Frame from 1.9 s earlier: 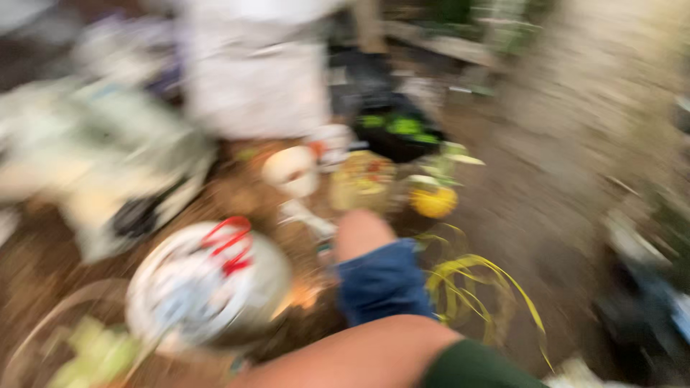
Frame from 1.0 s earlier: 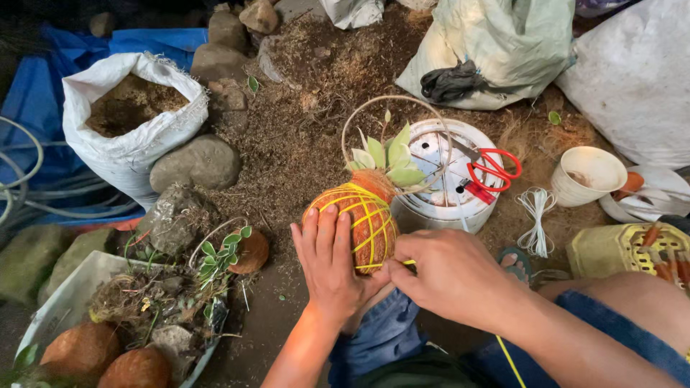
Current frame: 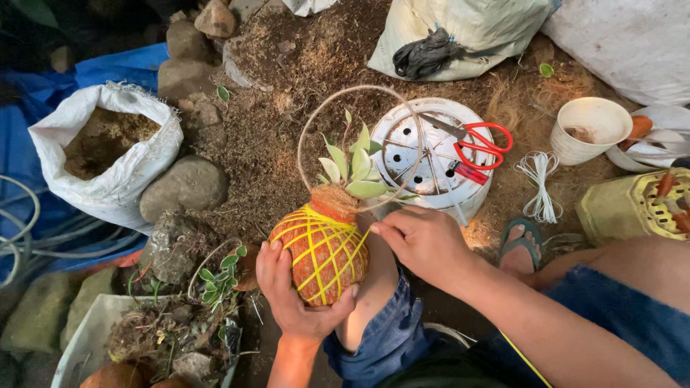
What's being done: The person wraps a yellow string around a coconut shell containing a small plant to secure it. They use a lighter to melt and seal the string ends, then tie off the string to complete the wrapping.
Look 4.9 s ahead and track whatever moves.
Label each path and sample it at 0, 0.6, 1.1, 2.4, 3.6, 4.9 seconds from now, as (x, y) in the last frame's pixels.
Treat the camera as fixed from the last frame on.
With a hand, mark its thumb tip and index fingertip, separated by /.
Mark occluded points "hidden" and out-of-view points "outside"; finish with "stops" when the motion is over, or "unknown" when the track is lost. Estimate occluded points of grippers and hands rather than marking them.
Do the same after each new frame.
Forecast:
coconut shell planter with plant and hanging loop: (321, 248) (324, 253) (323, 262) (335, 272) (338, 261) (332, 256)
yellow string: (364, 237) (472, 312) (455, 313) (451, 315) (465, 330) (458, 326)
left hand: (350, 282)/(283, 252) (345, 294)/(272, 259) (308, 309)/(269, 250) (335, 293)/(301, 225) (331, 266)/(311, 229) (302, 262)/(301, 241)
right hand: (376, 228)/(386, 227) (368, 228)/(367, 225) (365, 241)/(369, 234) (362, 254)/(363, 252) (376, 281)/(383, 285) (365, 271)/(377, 278)

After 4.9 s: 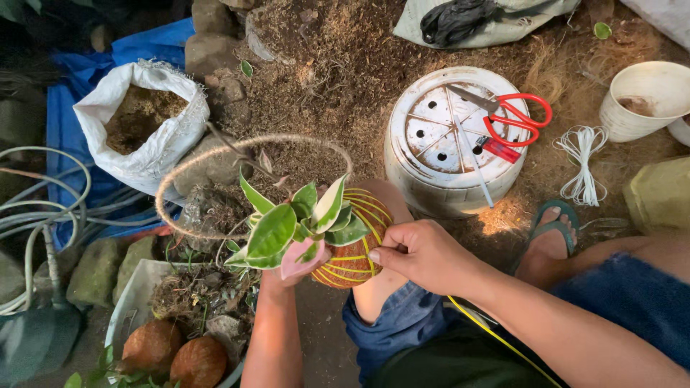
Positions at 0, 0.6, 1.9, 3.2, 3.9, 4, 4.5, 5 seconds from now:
coconut shell planter with plant and hanging loop: (347, 239) (340, 234) (326, 237) (344, 211) (335, 220) (332, 222) (349, 228) (348, 230)
yellow string: (472, 319) (359, 244) (458, 311) (381, 251) (456, 297) (454, 293) (506, 303) (401, 235)
left hand: (317, 243)/(316, 222) (334, 249)/(286, 195) (298, 241)/(282, 190) (334, 221)/(338, 196) (307, 224)/(305, 200) (304, 232)/(299, 204) (345, 255)/(317, 219) (339, 265)/(313, 224)
right hand: (377, 256)/(390, 264) (357, 260)/(374, 270) (366, 255)/(380, 242) (400, 254)/(417, 266) (372, 230)/(374, 211) (373, 233)/(370, 218) (385, 243)/(395, 212) (419, 227)/(437, 228)

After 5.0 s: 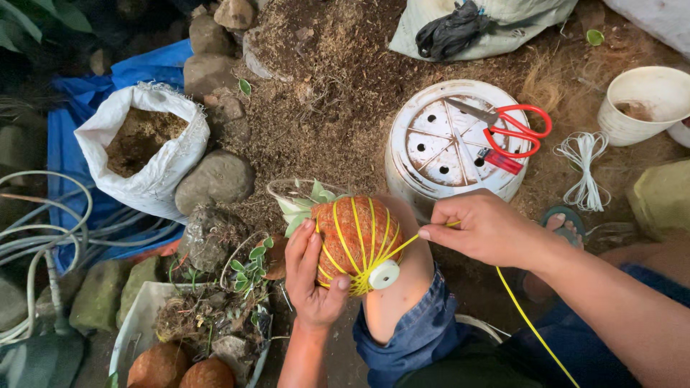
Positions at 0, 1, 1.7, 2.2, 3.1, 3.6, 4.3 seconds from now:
coconut shell planter with plant and hanging loop: (354, 239) (342, 250) (362, 247) (373, 245) (375, 251) (372, 255) (362, 276)
yellow string: (408, 242) (465, 286) (499, 302) (426, 302) (454, 235) (526, 231) (503, 268)
left hand: (346, 275)/(319, 234) (316, 297)/(281, 257) (404, 305)/(373, 240) (410, 304)/(388, 244) (406, 319)/(380, 265) (402, 326)/(369, 272) (355, 375)/(306, 305)
right hand: (425, 234)/(443, 234) (387, 229)/(378, 220) (407, 228)/(406, 214) (460, 318)/(500, 310) (479, 219)/(493, 210) (426, 208)/(433, 205) (401, 249)/(411, 245)

